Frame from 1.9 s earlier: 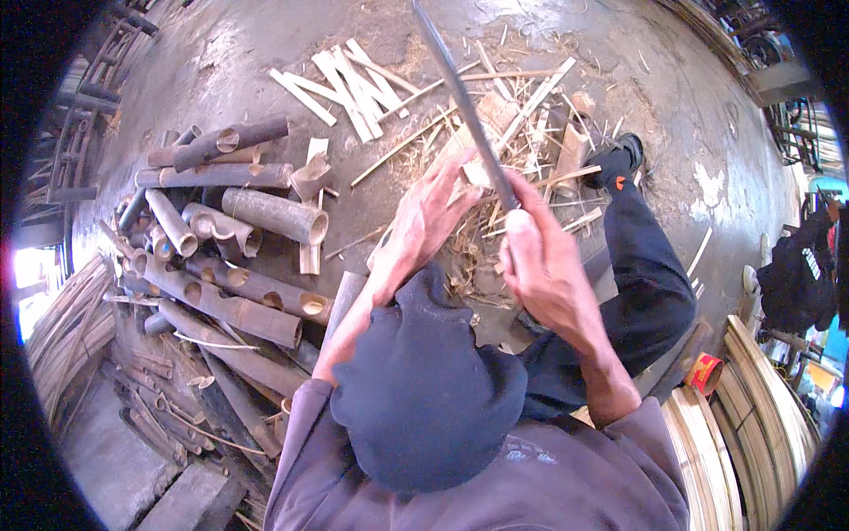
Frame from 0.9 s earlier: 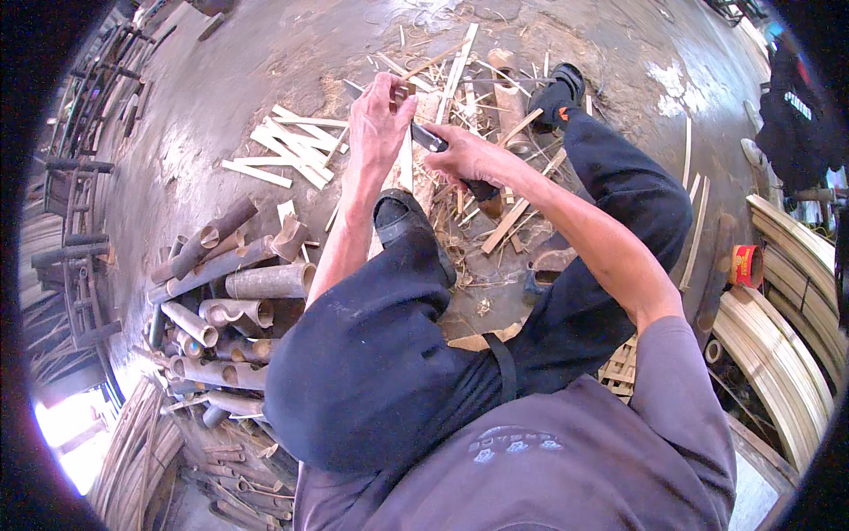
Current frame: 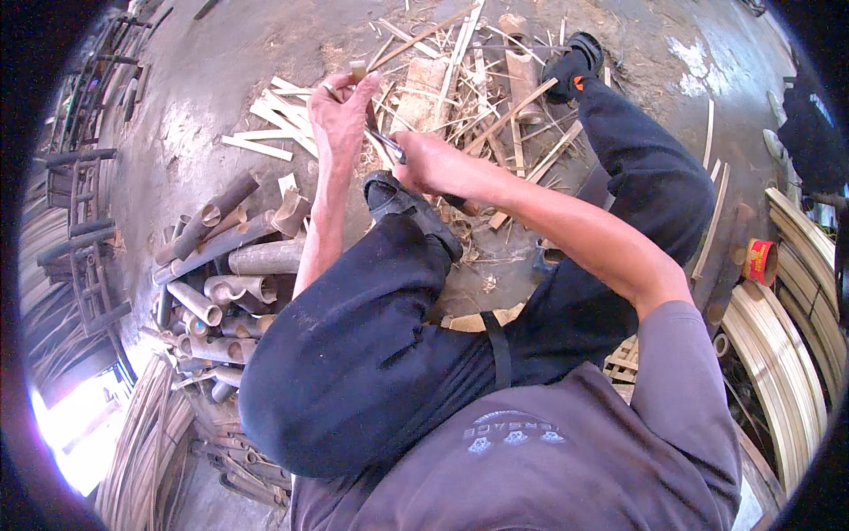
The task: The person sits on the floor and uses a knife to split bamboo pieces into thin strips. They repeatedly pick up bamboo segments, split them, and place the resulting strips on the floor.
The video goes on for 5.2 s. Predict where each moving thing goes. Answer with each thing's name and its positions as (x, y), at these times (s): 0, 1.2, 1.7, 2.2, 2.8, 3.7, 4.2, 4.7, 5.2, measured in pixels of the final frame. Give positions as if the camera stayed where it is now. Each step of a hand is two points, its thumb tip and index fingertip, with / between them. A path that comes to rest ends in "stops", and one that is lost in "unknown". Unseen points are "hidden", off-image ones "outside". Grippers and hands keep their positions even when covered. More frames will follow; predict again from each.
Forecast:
large knife with black handle: (391, 146) (415, 196) (431, 211) (419, 172) (396, 190) (404, 194) (410, 157) (429, 61) (476, 157)
flat pale bamboo strip: (367, 113) (369, 146) (332, 161) (323, 187) (328, 210) (326, 204) (336, 174) (361, 220) (290, 118)
flat pale bamboo strip: hidden hidden (335, 187) (332, 237) stops
left hand: (378, 77)/(363, 83) (335, 93)/(326, 102) (253, 141)/(250, 147) (258, 198)/(270, 192) (289, 222)/(305, 214) (293, 207)/(308, 197) (343, 180)/(339, 167) (369, 258)/(374, 238) (330, 169)/(316, 166)
right hand: (403, 167)/(400, 153) (439, 213)/(445, 209) (465, 232)/(467, 224) (455, 222)/(446, 186) (413, 213)/(423, 217) (431, 212)/(446, 221) (436, 194)/(446, 183) (470, 105)/(482, 101) (498, 192)/(509, 189)

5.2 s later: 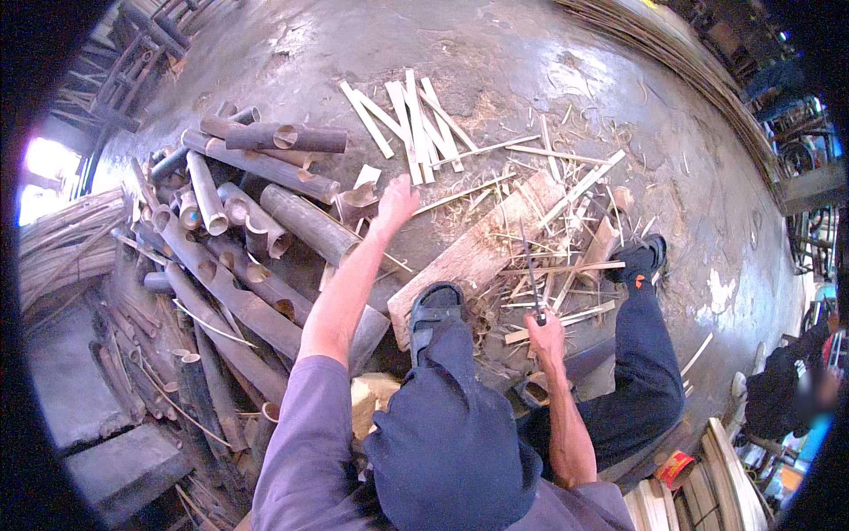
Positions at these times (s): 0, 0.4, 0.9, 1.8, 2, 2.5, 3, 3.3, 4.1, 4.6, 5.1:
large knife with black handle: (533, 279) (510, 289) (505, 283) (510, 295) (509, 295) (510, 290) (437, 264) (494, 282) (505, 240) (563, 227) (561, 233)
flat pale bamboo strip: (378, 250) (378, 250) (378, 250) (373, 239) (367, 235) (410, 184) (442, 247) (453, 252) (469, 257) (460, 168) (484, 208)
thin bamboo sliver: (464, 194) (465, 198) (423, 164) (625, 245) stops
left hand: (417, 193)/(408, 179) (420, 229)/(419, 223) (413, 211)/(410, 216) (407, 259)/(387, 241) (404, 257)/(368, 243) (435, 200)/(424, 185) (414, 236)/(418, 229) (430, 239)/(439, 236) (445, 298)/(453, 294) (465, 191)/(463, 175) (484, 203)/(498, 182)
right hand: (531, 316)/(537, 319) (504, 329)/(508, 333) (500, 325)/(505, 330) (500, 328)/(503, 332) (498, 331)/(503, 332) (502, 323)/(506, 328) (458, 314)/(462, 317) (494, 311)/(494, 315) (520, 264)/(528, 252) (544, 268)/(542, 277) (549, 308)/(562, 257)

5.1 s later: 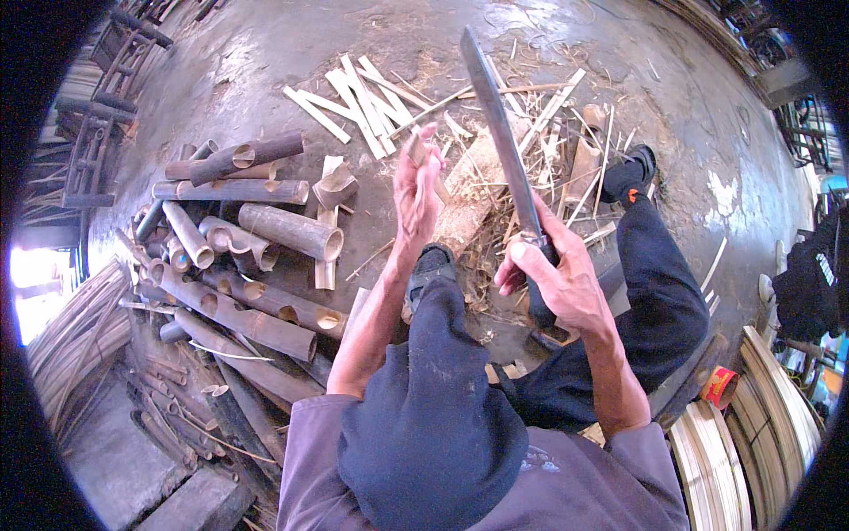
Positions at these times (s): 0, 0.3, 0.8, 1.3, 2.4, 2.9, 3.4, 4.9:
large knife with black handle: (509, 159) (515, 170) (514, 194) (513, 197) (510, 185) (497, 171) (491, 163) (495, 184)
flat pale bamboo strip: (424, 159) (470, 186) (490, 205) (492, 204) (501, 210) (493, 206) (484, 202) (497, 201)
left hand: (429, 156)/(437, 130) (456, 180)/(475, 198) (486, 196)/(493, 217) (488, 196)/(492, 217) (490, 196)/(503, 214) (488, 191)/(499, 204) (491, 203)/(497, 209) (504, 180)/(481, 196)
right hand: (518, 242)/(521, 185) (535, 232)/(524, 190) (545, 225)/(516, 280) (543, 231)/(517, 270) (527, 255)/(515, 211) (516, 249)/(507, 212) (510, 238)/(498, 201) (494, 237)/(500, 192)

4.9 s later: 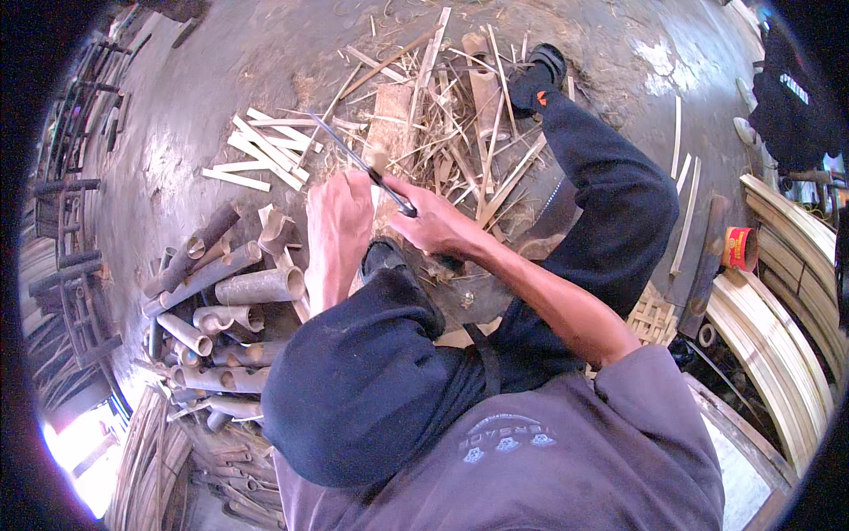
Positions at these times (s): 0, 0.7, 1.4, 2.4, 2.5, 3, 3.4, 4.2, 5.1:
large knife with black handle: (369, 170) (351, 214) (343, 207) (356, 185) (357, 185) (362, 186) (360, 200) (372, 214) (377, 225)
flat pale bamboo strip: (371, 186) (334, 174) (320, 164) (339, 149) (339, 149) (351, 153) (331, 150) (317, 176) (317, 243)
flat pale bamboo strip: hidden hidden hidden hidden hidden hidden hidden (297, 187) (320, 228)
left hand: (362, 166)/(359, 189) (346, 177)/(324, 172) (325, 166)/(304, 157) (345, 133)/(316, 131) (346, 133)/(317, 129) (343, 140)/(312, 133) (347, 144)/(334, 153) (335, 160)/(333, 179) (332, 196)/(332, 213)
right hand: (390, 218)/(380, 174) (362, 236)/(352, 199) (365, 233)/(358, 214) (375, 208)/(385, 209) (375, 209)/(385, 210) (387, 212)/(396, 213) (380, 222)/(383, 220) (394, 238)/(399, 230) (399, 241)/(402, 239)

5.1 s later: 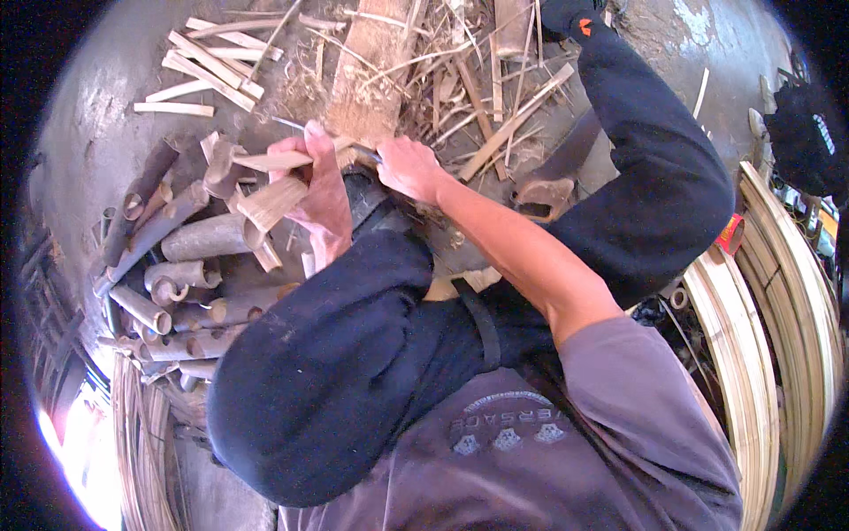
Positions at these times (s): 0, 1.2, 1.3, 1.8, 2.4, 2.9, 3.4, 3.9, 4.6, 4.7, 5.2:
large knife with black handle: (358, 149) (342, 170) (383, 164) (371, 125) outside (499, 88) (471, 98) stops
flat pale bamboo strip: (285, 190) (268, 213) (275, 209) (261, 160) (286, 134) (230, 71) stops
flat pale bamboo strip: (285, 159) (401, 32) (401, 32) (401, 32) (401, 32) (408, 25) (393, 97) (395, 169) (286, 118) (238, 106) (230, 87)
left hand: (307, 126)/(307, 149) (275, 177)/(270, 164) (287, 172)/(279, 159) (273, 172)/(256, 150) (285, 208)/(298, 189) (372, 62)/(354, 44) (349, 161)/(339, 172) (365, 199)/(360, 220) (281, 106)/(289, 106) (262, 103)/(254, 113) (271, 102)/(261, 108)
right hand: (384, 168)/(386, 164) (391, 203)/(395, 194) (404, 191)/(411, 186) (413, 159)/(418, 147) (468, 35)/(482, 40) (499, 149)/(496, 149) (438, 95)/(445, 51) (441, 90)/(464, 100) (433, 136)/(433, 126) (463, 151)/(464, 144) (457, 175)/(456, 168)

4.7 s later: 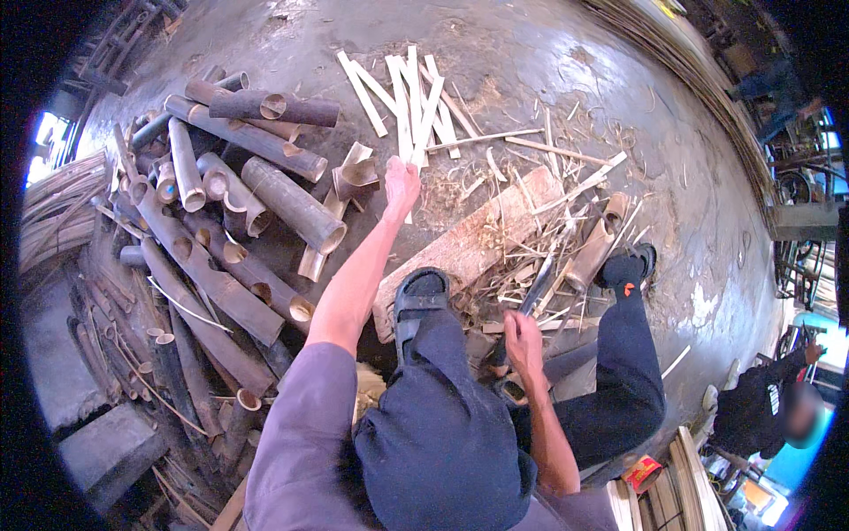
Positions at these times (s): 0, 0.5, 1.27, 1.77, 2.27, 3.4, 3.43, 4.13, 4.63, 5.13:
flat pale bamboo strip: (405, 153) (408, 132) (398, 100) (398, 100) (398, 100) (398, 100) (398, 100) (398, 100) (408, 93) (419, 167)
thick grey bamboo tube: (293, 204) (293, 204) (293, 204) (293, 204) (293, 204) (306, 248) (307, 248) (376, 190) (386, 176) (399, 171)
left hand: (414, 168)/(402, 167) (415, 173)/(404, 167) (437, 162)/(425, 160) (425, 291)/(424, 285) (435, 293)/(431, 290) (335, 295)/(332, 279) (339, 296)/(335, 279) (386, 262)/(388, 242) (389, 250)/(387, 237) (420, 228)/(412, 218)
right hand: (508, 319)/(509, 315) (487, 331)/(487, 327) (493, 328)/(492, 326) (497, 333)/(499, 334) (503, 344)/(505, 341) (495, 342)/(496, 340) (496, 342)/(496, 340) (458, 173)/(460, 173) (434, 141)/(440, 138) (441, 235)/(439, 233)

